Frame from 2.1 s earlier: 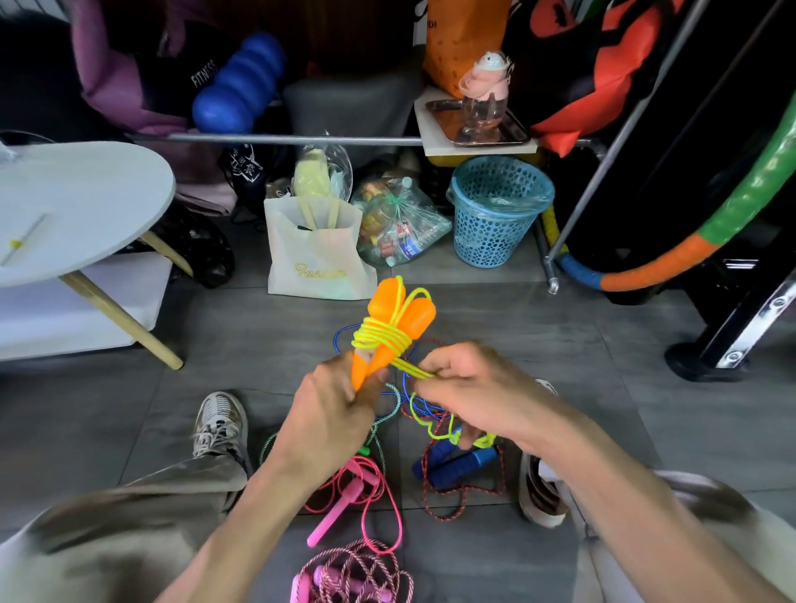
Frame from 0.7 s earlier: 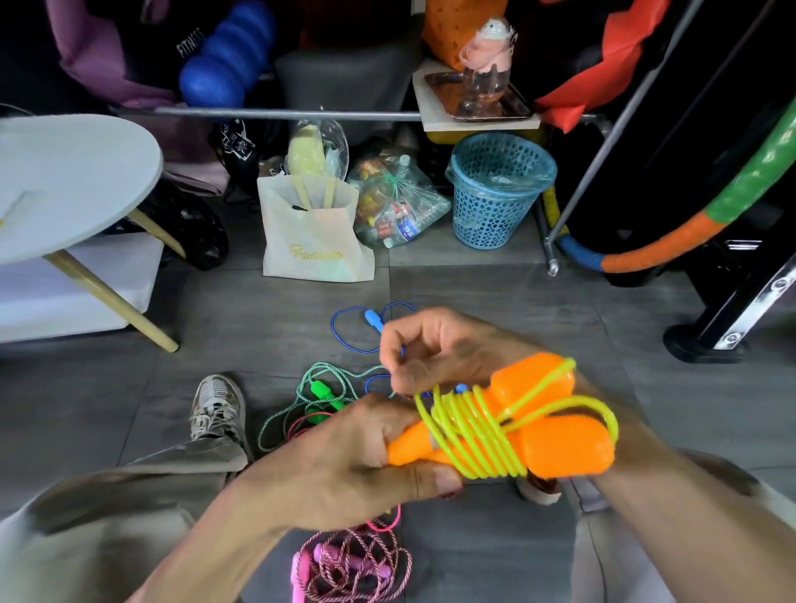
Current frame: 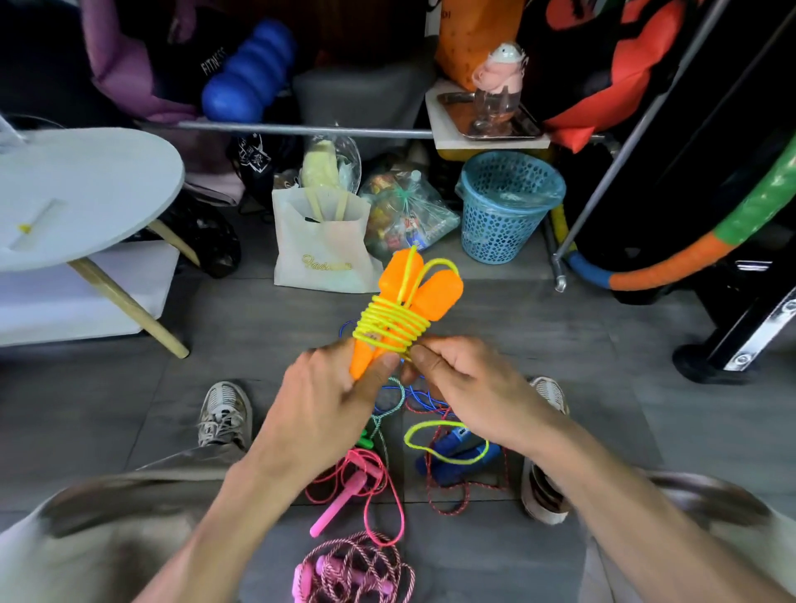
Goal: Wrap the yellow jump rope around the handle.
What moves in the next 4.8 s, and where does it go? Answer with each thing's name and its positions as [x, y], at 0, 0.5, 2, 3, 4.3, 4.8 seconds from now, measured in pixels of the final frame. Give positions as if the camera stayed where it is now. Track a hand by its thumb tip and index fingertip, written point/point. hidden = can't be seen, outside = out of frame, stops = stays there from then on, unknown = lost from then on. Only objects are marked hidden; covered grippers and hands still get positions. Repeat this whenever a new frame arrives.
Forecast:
yellow jump rope with orange handles: [393, 326] [421, 326] [460, 437] [461, 383] [408, 343] [399, 360]
left hand: [393, 354]/[382, 376] [415, 368]/[401, 391] [439, 440]/[402, 440] [472, 449]/[429, 464] [400, 384]/[389, 402] [372, 394]/[366, 400]
right hand: [411, 343]/[408, 383] [407, 346]/[456, 390] [403, 438]/[461, 399] [435, 390]/[441, 384] [412, 380]/[406, 395] [431, 412]/[407, 416]

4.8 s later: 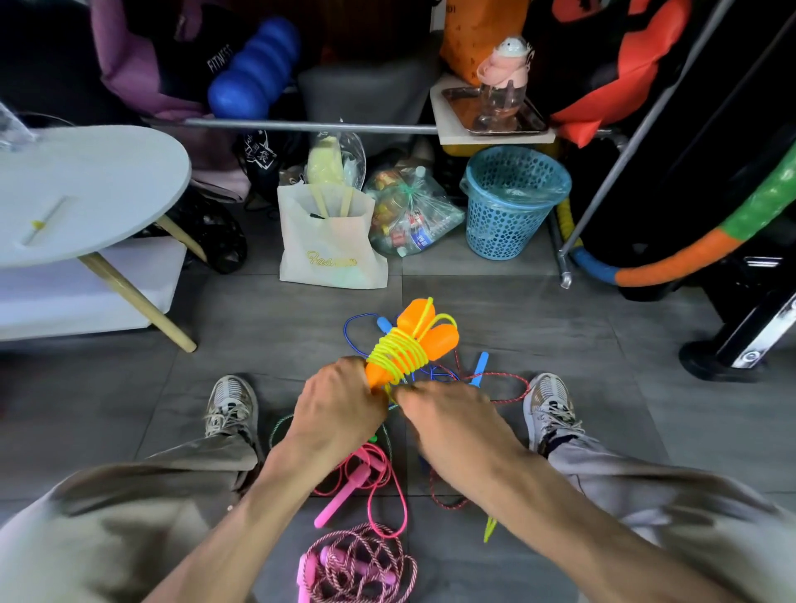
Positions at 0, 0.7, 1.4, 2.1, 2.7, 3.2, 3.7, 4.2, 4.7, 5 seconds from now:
yellow jump rope with orange handles: [400, 353] [441, 431] [471, 413] [404, 335] [404, 361] [397, 343] [390, 352] [400, 354] [386, 346] [389, 336]
left hand: [374, 386]/[368, 392] [400, 427]/[392, 412] [433, 445]/[394, 446] [377, 362]/[361, 369] [430, 431]/[436, 341] [389, 379]/[391, 305] [419, 407]/[420, 374] [388, 369]/[387, 300] [411, 390]/[407, 340] [391, 363]/[380, 303]
right hand: [431, 404]/[408, 408] [404, 419]/[398, 402] [410, 378]/[413, 381] [409, 364]/[421, 360] [399, 348]/[388, 373] [393, 335]/[388, 357] [401, 335]/[394, 360] [388, 337]/[387, 342] [397, 343]/[416, 374] [392, 336]/[395, 351]

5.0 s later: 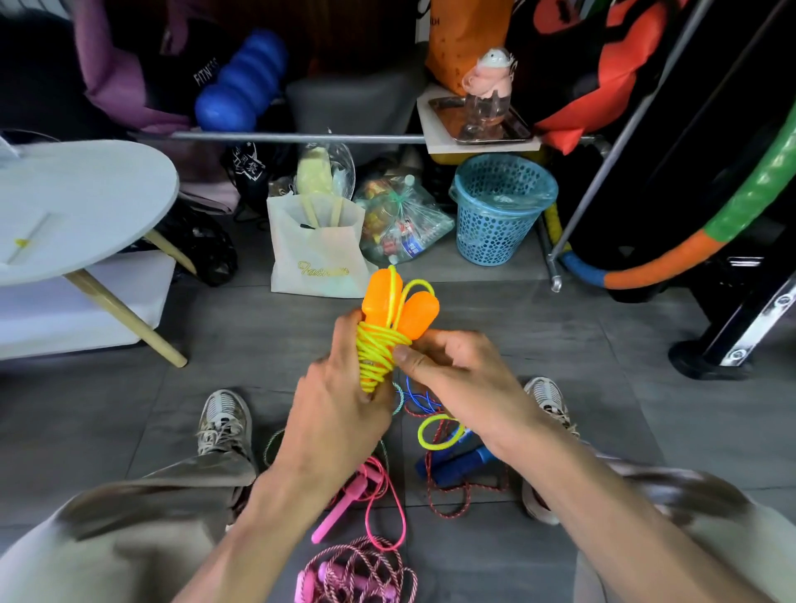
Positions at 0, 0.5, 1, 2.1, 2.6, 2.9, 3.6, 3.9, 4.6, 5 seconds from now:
yellow jump rope with orange handles: [382, 348] [398, 361] [372, 357] [382, 358] [398, 372] [387, 387] outside outside outside outside
left hand: [385, 376]/[372, 316] [417, 384]/[401, 328] [391, 384]/[386, 315] [405, 358]/[379, 329] [401, 357]/[395, 351] [375, 378]/[376, 359] outside/[400, 577] outside outside outside/[446, 597]
right hand: [386, 348]/[389, 363] [410, 339]/[406, 353] [399, 353]/[397, 374] [410, 360]/[422, 352] [419, 339]/[419, 323] [409, 339]/[418, 320] outside/[452, 602] outside [468, 591]/[474, 599] [461, 601]/outside

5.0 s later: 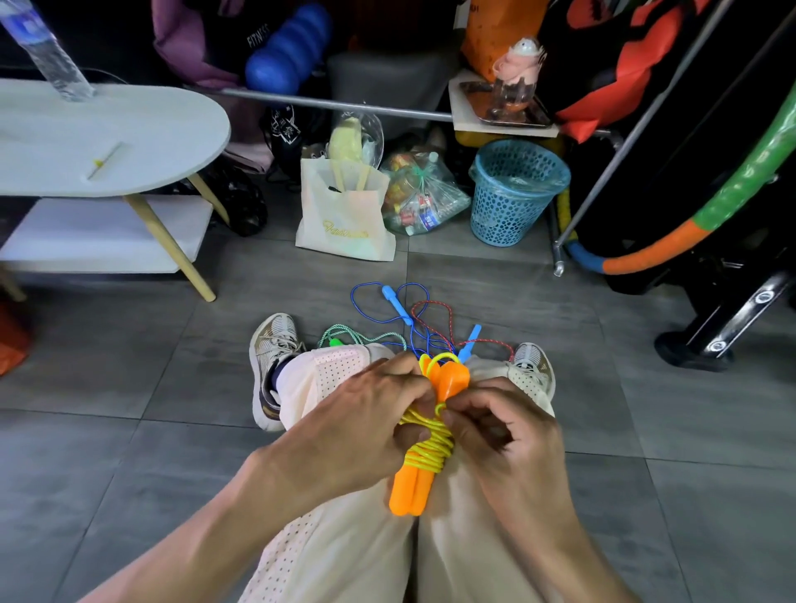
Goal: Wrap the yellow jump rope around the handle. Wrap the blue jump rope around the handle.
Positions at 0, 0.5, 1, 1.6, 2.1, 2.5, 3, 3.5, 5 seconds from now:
yellow jump rope with orange handles: [429, 441] [433, 445] [436, 442] [434, 440] [440, 437] [442, 328] [437, 352] [453, 404] [465, 505]
blue-handled jump rope with red cord: [438, 323] [438, 323] [438, 323] [438, 323] [438, 323] [438, 323] [438, 323] [438, 323] [434, 373]
left hand: [434, 429]/[432, 412] [430, 427]/[428, 419] [445, 415]/[446, 409] [437, 416]/[431, 402] [470, 405]/[431, 396] [455, 393]/[437, 351] [455, 396]/[435, 398] [434, 428]/[419, 400] [406, 426]/[406, 414]
right hand: [443, 417]/[446, 418] [445, 416]/[436, 414] [448, 416]/[443, 411] [458, 409]/[448, 407] [459, 409]/[451, 390] [486, 309]/[490, 307] [486, 326]/[481, 309] [448, 373]/[455, 369] [442, 424]/[446, 418]

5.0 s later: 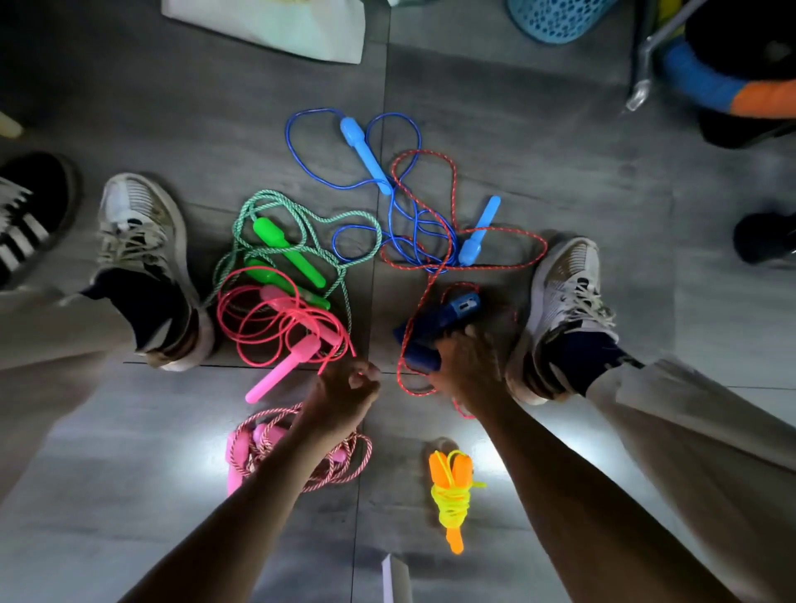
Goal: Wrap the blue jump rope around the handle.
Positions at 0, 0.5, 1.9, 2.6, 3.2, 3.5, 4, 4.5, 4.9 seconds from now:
left hand: [377, 387]/[378, 367] [543, 406]/[581, 267] unknown
right hand: [432, 363]/[436, 351] [515, 397]/[505, 343] unknown

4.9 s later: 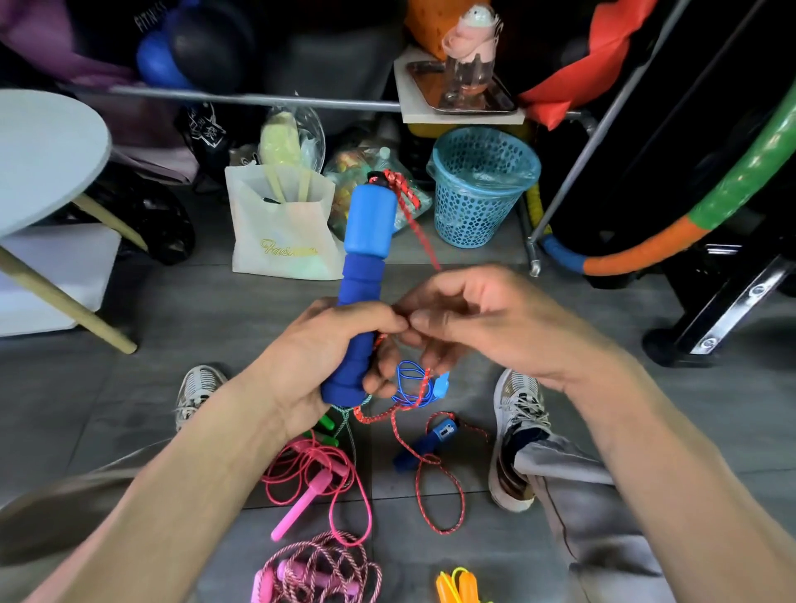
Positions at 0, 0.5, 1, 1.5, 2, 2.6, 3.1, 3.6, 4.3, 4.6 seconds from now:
blue-handled jump rope with red cord: [359, 293] [367, 296] [367, 300] [371, 303] [362, 296] [367, 300] [362, 299] [366, 301] [365, 303] [377, 318]
left hand: [404, 325]/[418, 342] [416, 331]/[421, 343] [415, 332]/[424, 344] [417, 337]/[425, 354] [405, 327]/[414, 348] [411, 335]/[422, 354] [406, 332]/[416, 349] [415, 344]/[420, 356] [408, 346]/[416, 347] [421, 359]/[437, 353]
right hand: [416, 325]/[397, 319] [472, 279]/[456, 256] [514, 246]/[510, 248] [429, 292]/[436, 300] [447, 264]/[433, 257] [569, 225]/[554, 218] [467, 259]/[457, 253] [415, 326]/[398, 314] [424, 311]/[405, 294] [480, 228]/[474, 230]

